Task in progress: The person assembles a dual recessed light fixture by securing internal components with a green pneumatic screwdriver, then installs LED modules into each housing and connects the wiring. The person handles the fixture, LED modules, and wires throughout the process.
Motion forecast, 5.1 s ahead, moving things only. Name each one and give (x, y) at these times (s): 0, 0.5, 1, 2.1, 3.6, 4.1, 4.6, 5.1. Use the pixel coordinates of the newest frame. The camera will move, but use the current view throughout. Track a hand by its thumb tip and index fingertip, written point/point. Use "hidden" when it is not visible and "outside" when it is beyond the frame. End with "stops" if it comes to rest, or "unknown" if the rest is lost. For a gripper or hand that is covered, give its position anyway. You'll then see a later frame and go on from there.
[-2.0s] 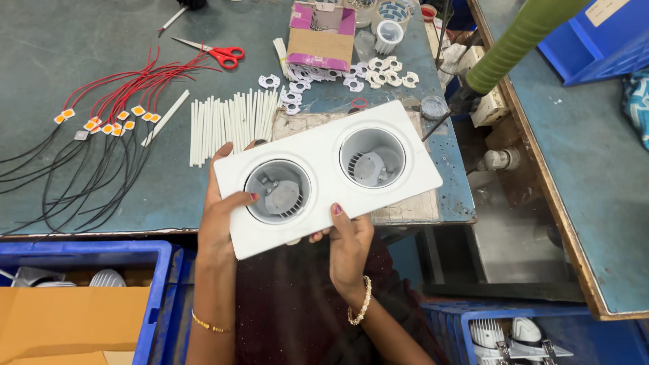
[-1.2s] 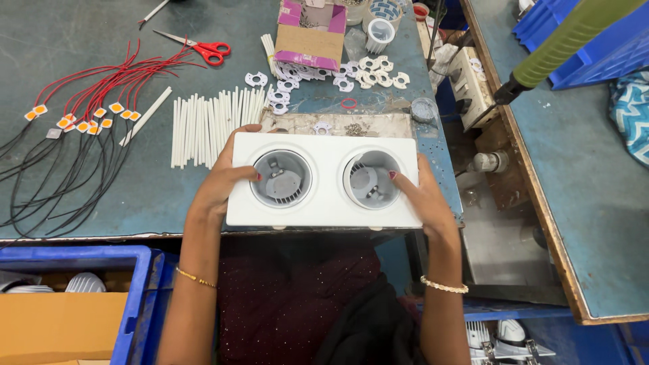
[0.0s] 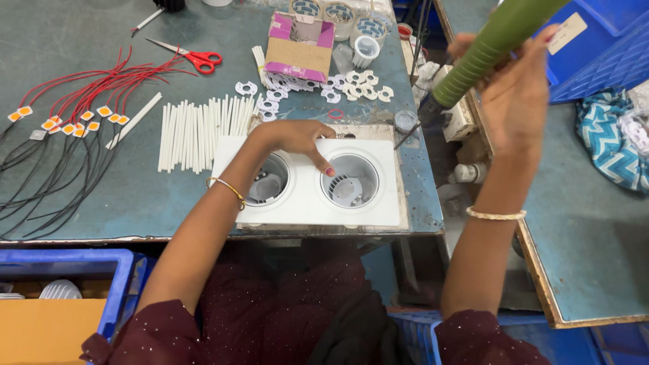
green pneumatic screwdriver: (494, 43) (494, 67) (409, 87) (409, 124) (402, 125) (384, 122) (407, 110) (467, 114)
left hand: (327, 177)/(330, 155) (321, 183)/(326, 156) (321, 183)/(330, 156) (320, 183)/(328, 160) (318, 179)/(322, 159) (318, 180)/(325, 156) (326, 181)/(324, 149) (363, 184)/(360, 181)
right hand: (536, 50)/(509, 27) (622, 66)/(525, 22) (503, 116)/(432, 83) (407, 135)/(417, 118) (408, 122)/(448, 92) (379, 123)/(413, 100) (402, 105)/(432, 81) (467, 91)/(505, 69)

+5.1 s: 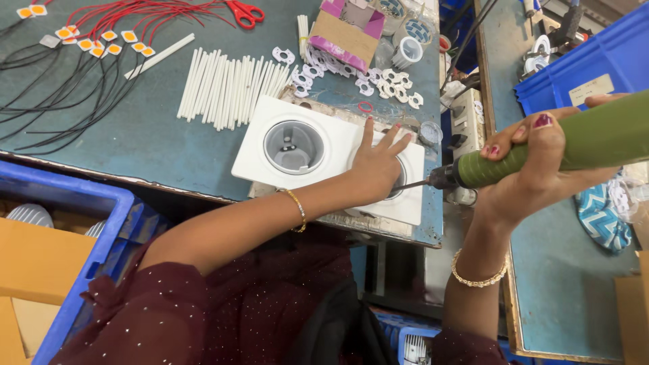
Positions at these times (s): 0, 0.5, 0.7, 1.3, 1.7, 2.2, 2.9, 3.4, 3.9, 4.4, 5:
white dual recessed light fixture: (334, 160) (330, 158) (330, 159) (332, 164) (330, 166) (331, 166) (333, 171) (333, 171) (350, 170) stops
green pneumatic screwdriver: (573, 140) (605, 143) (601, 140) (589, 140) (564, 139) (539, 123) (598, 143) (625, 145) (528, 60) (400, 25) (394, 29)
left hand: (386, 182)/(383, 178) (387, 188)/(387, 181) (384, 187)/(387, 184) (375, 188)/(381, 179) (376, 182)/(380, 180) (377, 180)/(381, 178) (361, 154)/(360, 139) (325, 124)/(325, 101) (305, 128)/(280, 87) (290, 144)/(287, 104) (290, 149)/(290, 113)
right hand: (550, 118)/(590, 108) (557, 126)/(603, 110) (548, 128)/(592, 110) (530, 129)/(566, 114) (520, 124)/(554, 111) (492, 114)/(524, 98) (587, 119)/(617, 103) (587, 128)/(621, 113) (489, 54)/(505, 34) (354, 38)/(371, 9) (346, 46)/(363, 23)

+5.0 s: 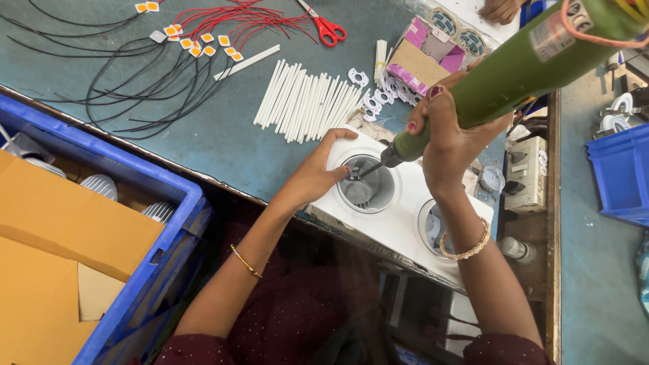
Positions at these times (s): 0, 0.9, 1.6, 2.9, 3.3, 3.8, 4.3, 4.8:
green pneumatic screwdriver: (497, 84) (499, 90) (474, 89) outside (577, 114) (552, 113) (528, 120) (540, 110)
left hand: (348, 173)/(356, 139) (347, 174)/(352, 141) (350, 171)/(358, 165) (358, 163)/(359, 160) (355, 172)/(362, 161) (353, 173)/(358, 171) (351, 174)/(357, 172) (356, 173)/(361, 167)
right hand: (440, 91)/(463, 72) (443, 94)/(472, 71) (423, 91)/(446, 74) outside (524, 102)/(559, 84) (502, 108)/(532, 91) (475, 115)/(496, 100) (493, 99)/(515, 88)

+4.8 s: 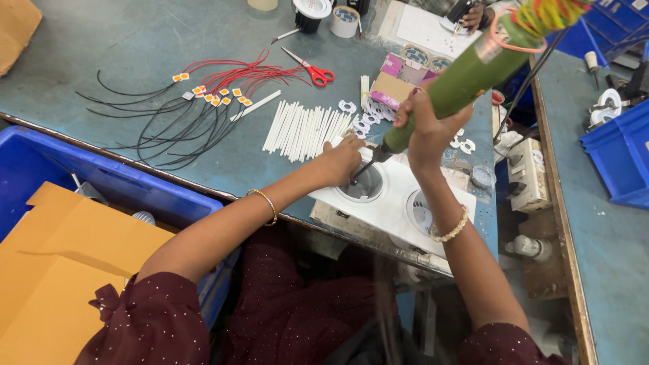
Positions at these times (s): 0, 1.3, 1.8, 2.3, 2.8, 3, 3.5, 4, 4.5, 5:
green pneumatic screwdriver: (454, 89) (463, 94) (452, 98) (443, 100) (435, 97) (458, 93) (462, 96) stops
left hand: (345, 180)/(349, 175) (337, 185)/(338, 179) (338, 184)/(340, 177) (334, 188)/(341, 179) (337, 189)/(342, 178) (338, 188)/(343, 177) (343, 176)/(344, 174) stops
right hand: (417, 89)/(432, 77) (423, 99)/(443, 81) (413, 102)/(430, 86) (405, 105)/(423, 85) (402, 102)/(411, 98) (424, 92)/(433, 91) (426, 98)/(433, 98) stops

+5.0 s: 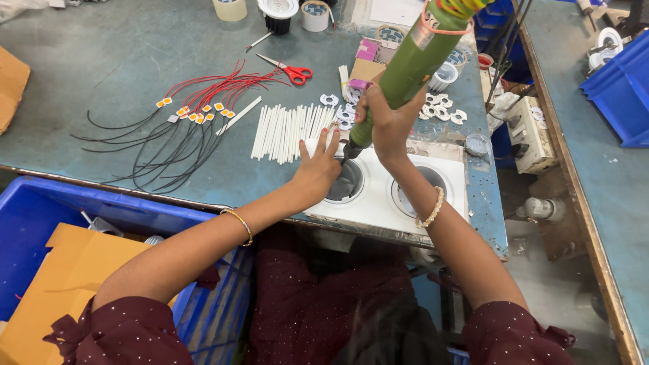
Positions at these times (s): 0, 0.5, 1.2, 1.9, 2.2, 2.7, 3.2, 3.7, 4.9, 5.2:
green pneumatic screwdriver: (406, 76) (399, 80) (396, 72) (601, 98) (629, 223) (554, 129) stops
small dark metal clip: hidden hidden hidden (331, 172) (330, 179) (347, 249) (319, 285) (319, 269) (382, 133) (359, 145)
left hand: (326, 176)/(326, 175) (324, 181)/(328, 173) (326, 187)/(327, 173) (320, 180)/(323, 173) (320, 186)/(323, 179) (332, 260)/(336, 249) (295, 297)/(303, 287) (302, 277)/(307, 271) (369, 210)/(360, 188) (363, 203)/(360, 184)
right hand: (372, 85)/(378, 82) (365, 95)/(372, 90) (364, 86)/(381, 76) (564, 103)/(570, 82) (648, 199)/outside (354, 257)/(354, 235) (327, 289)/(320, 277) (330, 271)/(321, 260) (392, 132)/(386, 129) (358, 140)/(353, 137)

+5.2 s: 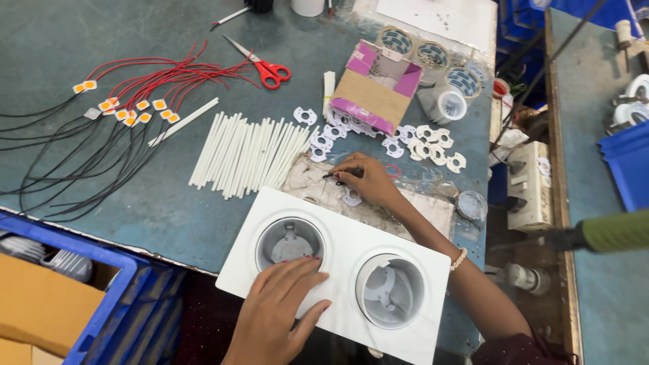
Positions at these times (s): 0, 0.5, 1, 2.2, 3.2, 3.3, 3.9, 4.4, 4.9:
grey-backed LED module with red and black wires: (92, 114) (92, 114) (92, 114) (80, 134) hidden hidden outside outside outside
left hand: (324, 303)/(325, 274) (169, 170)/(164, 157) (89, 136)/(75, 121) (94, 125)/(81, 104) unknown
right hand: (339, 177)/(333, 170) (375, 167)/(367, 156) (470, 275)/(448, 260) (442, 295)/(442, 276) (561, 312)/(552, 300) (538, 284)/(540, 271) (493, 226)/(496, 223) (504, 209)/(499, 201) (503, 205)/(490, 196)

